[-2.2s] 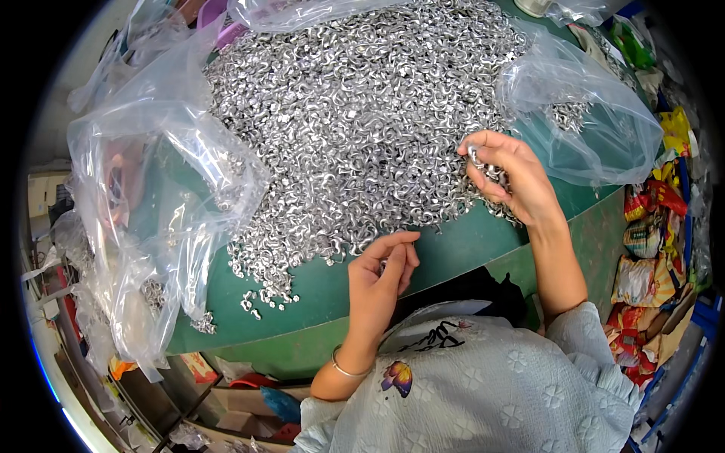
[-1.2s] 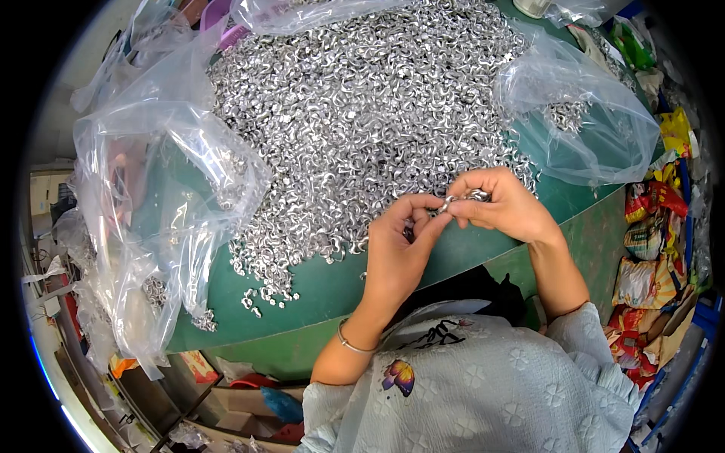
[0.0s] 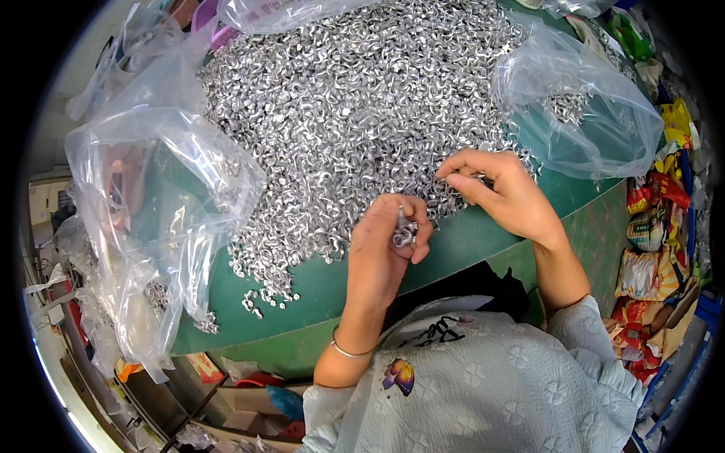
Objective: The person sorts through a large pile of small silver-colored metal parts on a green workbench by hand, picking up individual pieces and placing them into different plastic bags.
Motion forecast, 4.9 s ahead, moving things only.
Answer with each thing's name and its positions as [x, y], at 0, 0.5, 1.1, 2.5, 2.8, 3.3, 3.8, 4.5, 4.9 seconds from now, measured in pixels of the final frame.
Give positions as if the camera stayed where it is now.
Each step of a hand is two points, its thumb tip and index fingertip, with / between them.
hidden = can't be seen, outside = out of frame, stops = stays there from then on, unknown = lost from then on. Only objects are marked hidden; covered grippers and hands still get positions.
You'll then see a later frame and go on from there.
handful of small silver metal parts: [403, 233] [399, 244] hidden [381, 249] [383, 250] [392, 254] [420, 262] hidden hidden
handful of small silver metal parts: [481, 179] [477, 203] [498, 176] [503, 154] [505, 162] [498, 161] [468, 213] hidden hidden
left hand: [397, 202]/[411, 202] [415, 226]/[414, 217] [408, 223]/[415, 205] [381, 222]/[386, 215] [381, 225]/[395, 219] [392, 224]/[407, 213] [409, 231]/[440, 228] [408, 250]/[433, 254] [396, 245]/[419, 250]
right hand: [448, 183]/[445, 175] [445, 203]/[445, 195] [492, 157]/[481, 160] [486, 150]/[483, 155] [479, 153]/[479, 154] [471, 153]/[470, 152] [471, 184]/[453, 201] [410, 308]/[414, 297] [429, 304]/[414, 294]

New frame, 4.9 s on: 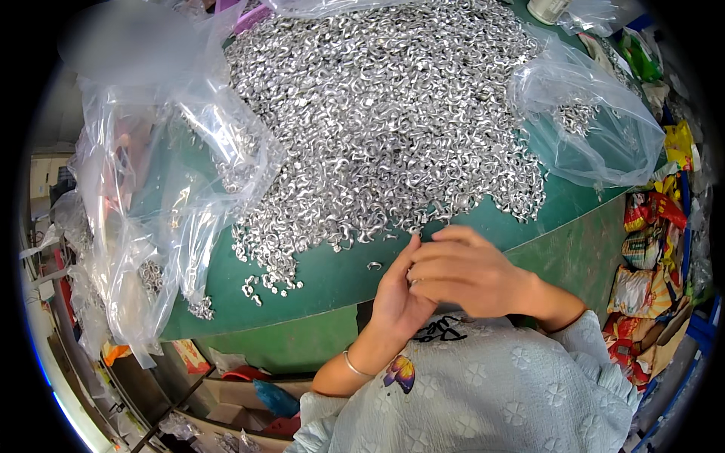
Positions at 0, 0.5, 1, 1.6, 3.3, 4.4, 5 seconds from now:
handful of small silver metal parts: hidden [401, 274] [415, 267] [427, 259] [411, 258] hidden hidden
left hand: [405, 238]/[428, 243] [391, 236]/[414, 252] [414, 228]/[434, 233] [430, 219]/[451, 225] [398, 213]/[413, 223] [568, 121]/[565, 107] [436, 217]/[453, 204]
right hand: [436, 296]/[422, 285] [469, 215]/[467, 200] [508, 183]/[517, 166] [523, 170]/[526, 162] [500, 210]/[504, 198] [527, 209]/[529, 200] [511, 200]/[512, 193]

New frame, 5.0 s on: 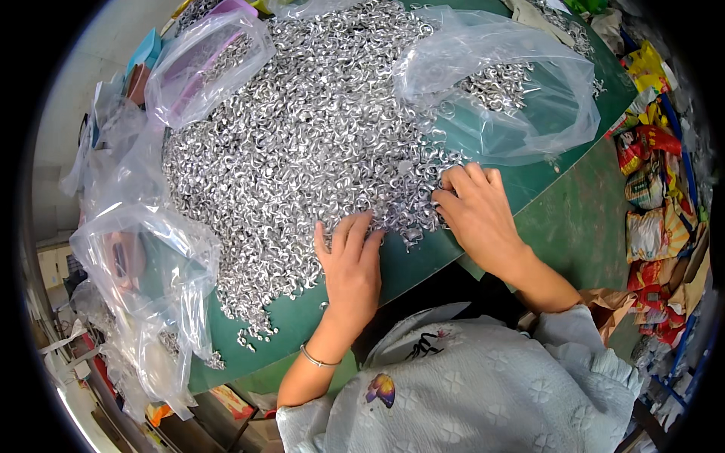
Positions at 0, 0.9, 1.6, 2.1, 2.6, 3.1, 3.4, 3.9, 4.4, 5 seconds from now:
handful of small silver metal parts: hidden hidden hidden hidden hidden hidden hidden [482, 188] [485, 204] [474, 213]
left hand: [371, 248]/[382, 232] [393, 201]/[393, 179] [372, 213]/[374, 197] [364, 221]/[367, 207] [360, 233]/[365, 218] [387, 233]/[395, 219] [407, 232]/[408, 219] [405, 226]/[400, 219] [363, 220]/[374, 215] [401, 255]/[397, 244]
right hand: [445, 208]/[443, 201] [445, 179]/[451, 169] [457, 168]/[451, 174] [434, 202]/[431, 191] [439, 170]/[441, 167] [438, 199]/[436, 197] [435, 211]/[436, 202] [480, 175]/[476, 192] [464, 206]/[472, 199] [447, 211]/[442, 203]

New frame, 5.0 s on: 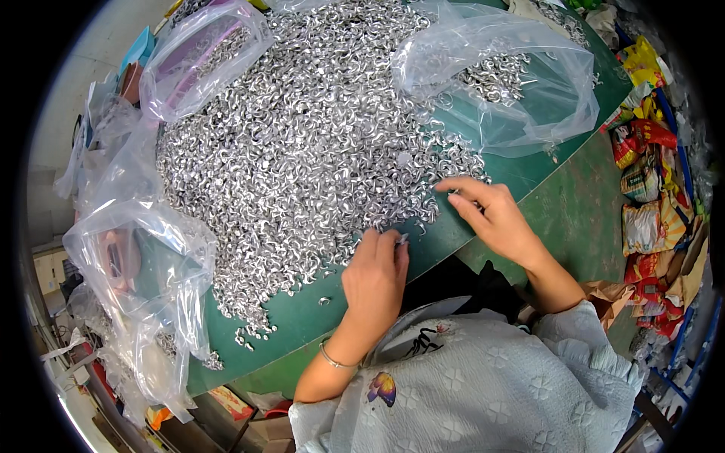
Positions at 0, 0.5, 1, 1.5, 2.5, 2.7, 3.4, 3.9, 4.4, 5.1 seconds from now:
handful of small silver metal parts: [476, 204] [476, 189] [476, 174] [476, 158] [456, 151] [452, 149] hidden hidden hidden hidden
left hand: [401, 247]/[397, 236] [387, 259]/[385, 245] [408, 226]/[401, 212] [410, 209]/[401, 193] [393, 232]/[391, 227] [391, 234]/[388, 226] [401, 237]/[391, 216] [381, 246]/[379, 231] [380, 243]/[375, 230] [377, 250]/[370, 237]
right hand: [449, 202]/[443, 194] [456, 188]/[457, 182] [432, 183]/[434, 171] [471, 129]/[460, 136] [456, 136]/[446, 140] [453, 128]/[442, 136] [429, 198]/[429, 188] [383, 210]/[394, 204] [456, 154]/[457, 148] [443, 149]/[450, 145]

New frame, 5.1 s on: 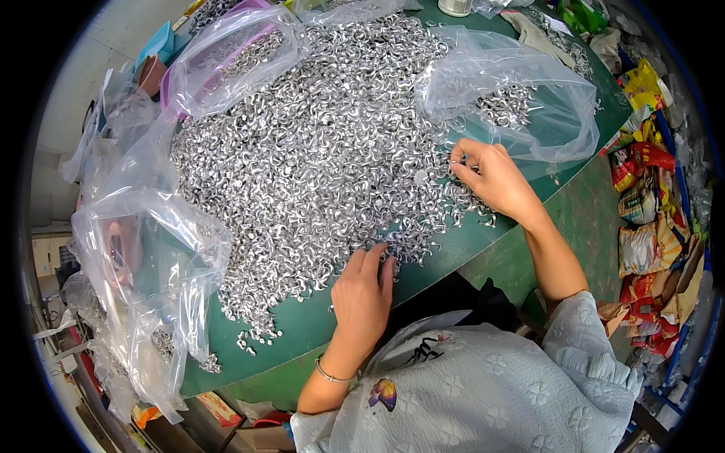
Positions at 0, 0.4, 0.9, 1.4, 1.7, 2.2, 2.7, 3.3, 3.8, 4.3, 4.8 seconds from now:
handful of small silver metal parts: hidden hidden hidden hidden hidden [456, 196] hidden hidden hidden [418, 180] [425, 184]
single silver metal part: [454, 163] [463, 151] [452, 166] [364, 3] outside hidden hidden hidden hidden hidden hidden
left hand: [388, 261]/[382, 248] [392, 264]/[384, 251] [391, 266]/[383, 253] [376, 270]/[369, 256] [365, 272]/[358, 261] [347, 265]/[350, 252] [355, 230]/[345, 219] [363, 257]/[356, 242] [378, 253]/[376, 232] [352, 244]/[349, 228] [353, 221]/[346, 203]
right hand: [455, 168]/[461, 164] [458, 161]/[460, 167] [446, 172]/[450, 176] [366, 10]/[374, 7] outside [433, 159]/[417, 171] [399, 205]/[399, 193] [386, 198]/[385, 181] [384, 199]/[393, 189] [391, 187]/[395, 183] [394, 230]/[383, 214]

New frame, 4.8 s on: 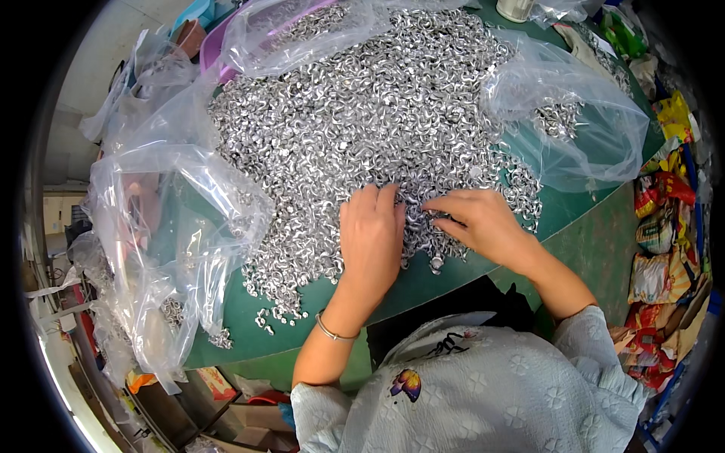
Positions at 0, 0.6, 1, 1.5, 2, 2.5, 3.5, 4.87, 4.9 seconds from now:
handful of small silver metal parts: [482, 181] [491, 188] [498, 193] hidden hidden hidden hidden hidden hidden
handful of small silver metal parts: hidden [360, 233] [363, 232] [367, 230] [370, 228] hidden hidden [363, 261] [361, 264]
left hand: [401, 206]/[398, 188] [362, 220]/[367, 200] [403, 208]/[405, 198] [403, 208]/[402, 197] [370, 211]/[383, 207] [419, 250]/[447, 245] [392, 243]/[396, 231] [364, 234]/[374, 232] [362, 234]/[375, 234]
right hand: [441, 222]/[432, 204] [452, 199]/[454, 193] [491, 154]/[485, 184] [455, 195]/[459, 189] [455, 180]/[454, 178] [416, 300]/[418, 294] [443, 204]/[435, 202] [458, 210]/[457, 199] [455, 212]/[453, 200]

